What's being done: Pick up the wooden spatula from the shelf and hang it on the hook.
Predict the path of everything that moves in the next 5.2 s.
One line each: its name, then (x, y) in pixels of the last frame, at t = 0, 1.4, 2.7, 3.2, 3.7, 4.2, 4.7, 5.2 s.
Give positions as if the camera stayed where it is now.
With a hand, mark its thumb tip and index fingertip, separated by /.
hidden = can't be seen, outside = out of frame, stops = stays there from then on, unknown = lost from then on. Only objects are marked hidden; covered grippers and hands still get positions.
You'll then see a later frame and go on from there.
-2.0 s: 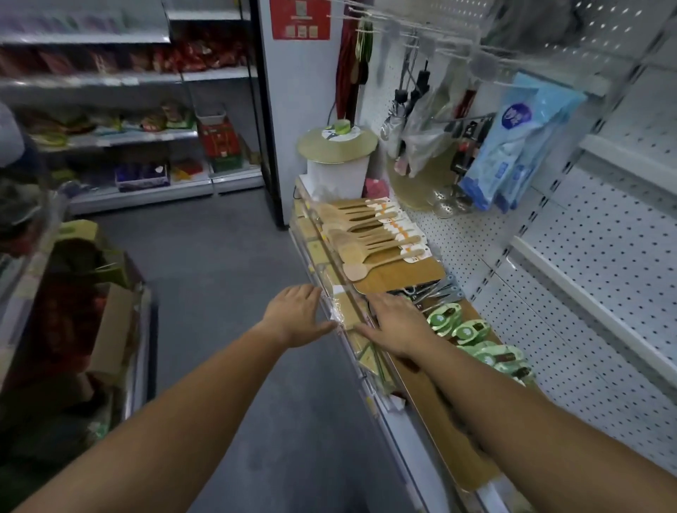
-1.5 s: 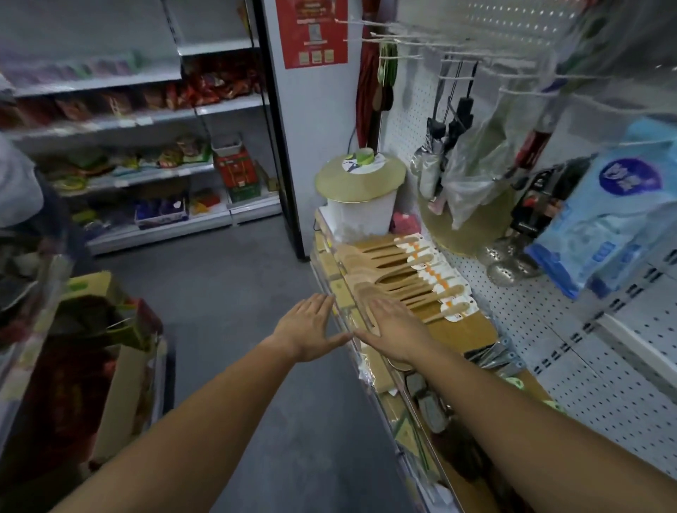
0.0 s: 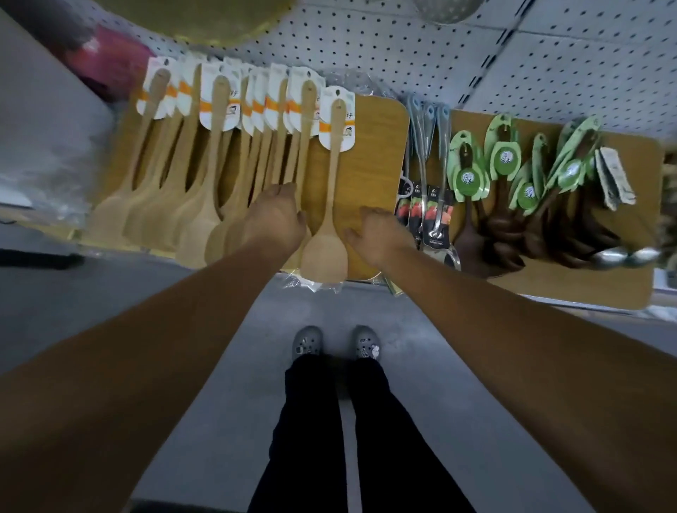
wooden spatula with card label: (331, 190) (379, 237) outside outside outside outside outside outside
wooden spatula with card label: (300, 175) (319, 201) outside outside outside outside outside outside
left hand: (300, 210)/(289, 189) (323, 227)/(316, 213) outside outside outside outside outside outside
right hand: (347, 226)/(363, 220) (372, 249)/(377, 243) outside outside outside outside outside outside

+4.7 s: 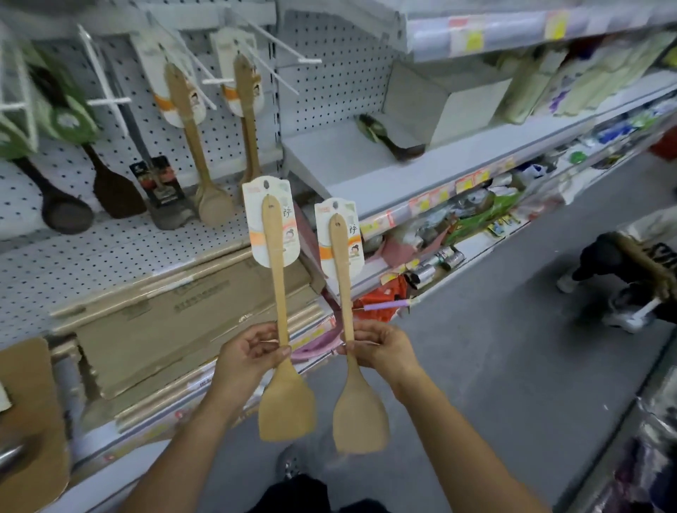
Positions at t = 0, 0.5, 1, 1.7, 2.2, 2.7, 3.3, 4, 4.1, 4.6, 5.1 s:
wooden spatula with card label: (348, 323) (345, 277) (366, 235) (345, 210) (328, 199) (289, 154) (269, 141) (265, 87) stops
wooden spatula with card label: (281, 307) (274, 303) (268, 303) (253, 274) (243, 265) (231, 265) (228, 265) (245, 259) (249, 259) (256, 255) (260, 247)
left hand: (288, 351)/(282, 329) (291, 332)/(282, 313) (301, 326)/(289, 315) (285, 304)/(272, 290) (273, 299)/(262, 285) (260, 301)/(248, 286) (261, 298)/(254, 285) (271, 292)/(261, 280) (274, 292)/(265, 279) (279, 290)/(277, 282) (274, 273)/(276, 266)
right hand: (347, 348)/(348, 334) (352, 312)/(346, 302) (361, 270)/(358, 260) (344, 248)/(339, 238) (329, 234)/(325, 228) (291, 187)/(289, 185) (270, 172)/(267, 170) (258, 158)/(245, 174) (255, 163)/(241, 179) (250, 202)/(240, 189) (249, 181)/(243, 171)

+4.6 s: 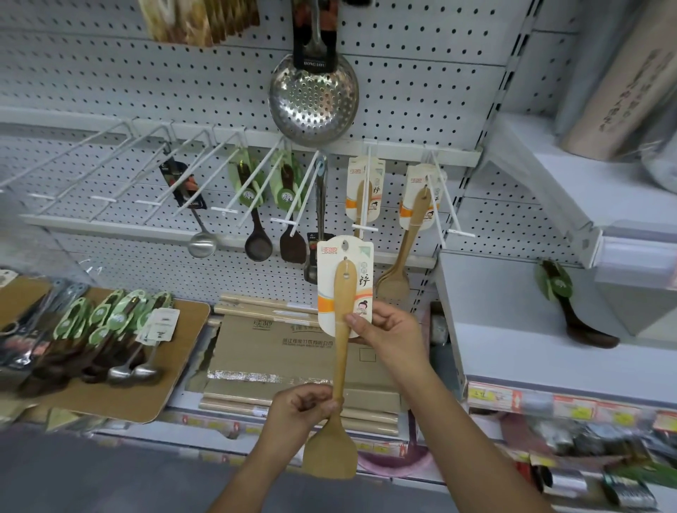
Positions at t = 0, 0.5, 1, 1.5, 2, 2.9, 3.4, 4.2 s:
wooden spatula with card label: (341, 358) (348, 352) (348, 320) (357, 279) (362, 252) (360, 237) (360, 237) hidden
left hand: (337, 407)/(339, 398) (341, 387)/(346, 382) (341, 355)/(341, 345) (352, 308)/(352, 303) (359, 281)/(356, 277) (301, 293)/(287, 285) (89, 386)/(56, 393) outside
right hand: (347, 321)/(346, 306) (360, 301)/(359, 291) (360, 272)/(363, 268) (366, 238)/(369, 237) (369, 216)/(373, 222) (330, 278)/(339, 275) (144, 356)/(158, 332) outside

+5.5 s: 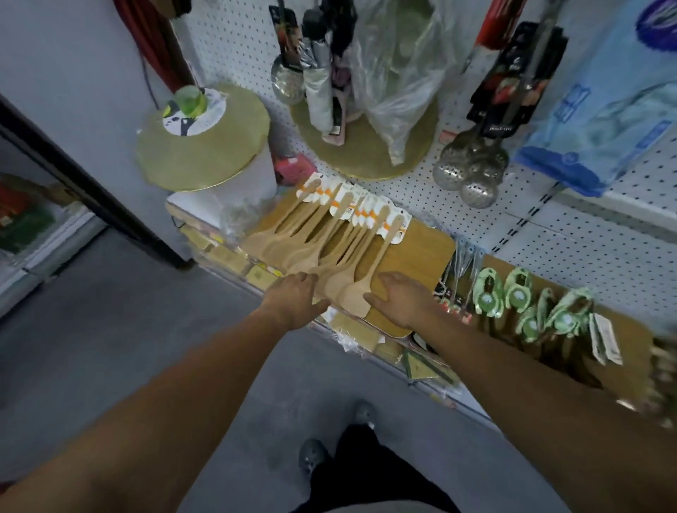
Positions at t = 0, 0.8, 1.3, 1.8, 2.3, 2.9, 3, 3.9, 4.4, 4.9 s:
wooden spatula with card label: (376, 262) (376, 262) (386, 259) (395, 274) (491, 357) outside outside outside outside outside
wooden spatula with card label: (358, 255) (358, 255) (365, 246) (361, 253) (455, 311) outside outside outside outside outside
left hand: (328, 298)/(313, 275) (362, 256)/(349, 249) (357, 262)/(352, 249) (352, 268)/(351, 261) (420, 343)/(436, 324) outside outside outside outside outside
right hand: (367, 294)/(381, 278) (372, 264)/(384, 267) (381, 276)/(387, 273) (382, 293)/(389, 291) (448, 387)/(461, 379) outside outside outside outside outside

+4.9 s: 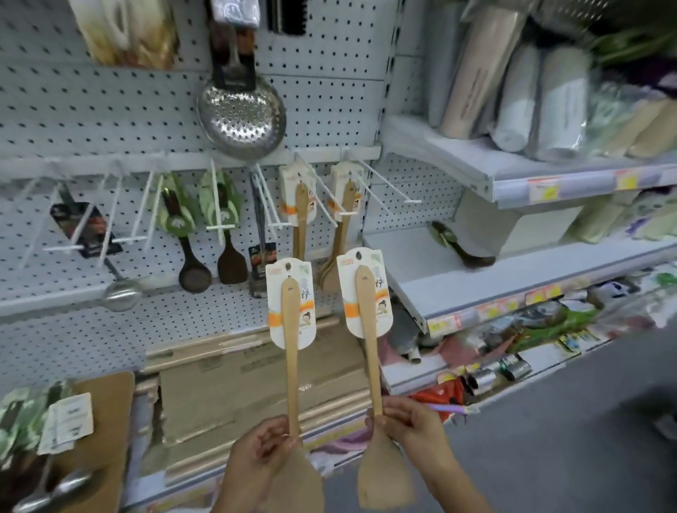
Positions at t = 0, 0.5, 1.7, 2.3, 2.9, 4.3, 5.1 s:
wooden spatula with card label: (373, 376) (397, 321) (358, 251) (347, 222) stops
wooden spatula with card label: (292, 386) (310, 351) (322, 344) (326, 353) (360, 331) (340, 282) (307, 233)
left hand: (298, 447)/(291, 427) (308, 406)/(304, 387) (326, 402)/(320, 384) (332, 406)/(326, 397) (353, 386)/(348, 384) (335, 327)/(340, 330) (301, 277)/(304, 276)
right hand: (378, 422)/(373, 412) (399, 366)/(394, 354) (364, 279)/(360, 277) (356, 280)/(349, 280) (352, 294)/(351, 281) (331, 245)/(332, 238) (310, 213)/(313, 229)

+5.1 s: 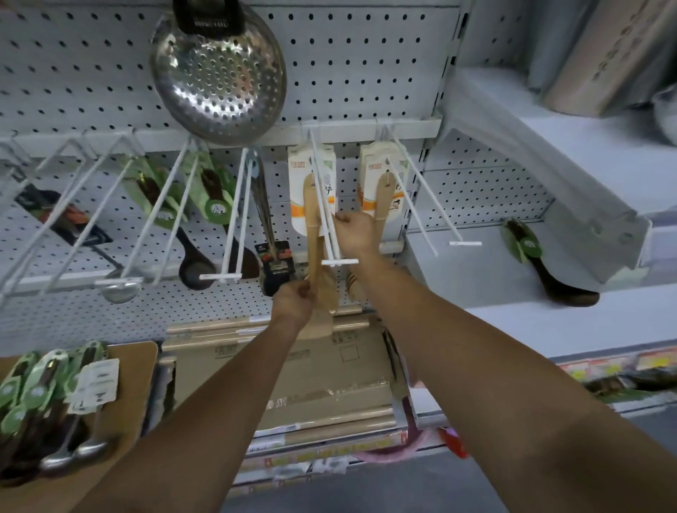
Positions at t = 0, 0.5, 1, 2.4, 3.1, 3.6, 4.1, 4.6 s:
left hand: (311, 291)/(316, 289) (212, 357)/(179, 346) outside outside outside outside outside outside
right hand: (325, 214)/(327, 235) (250, 333)/(266, 301) outside outside outside outside outside outside

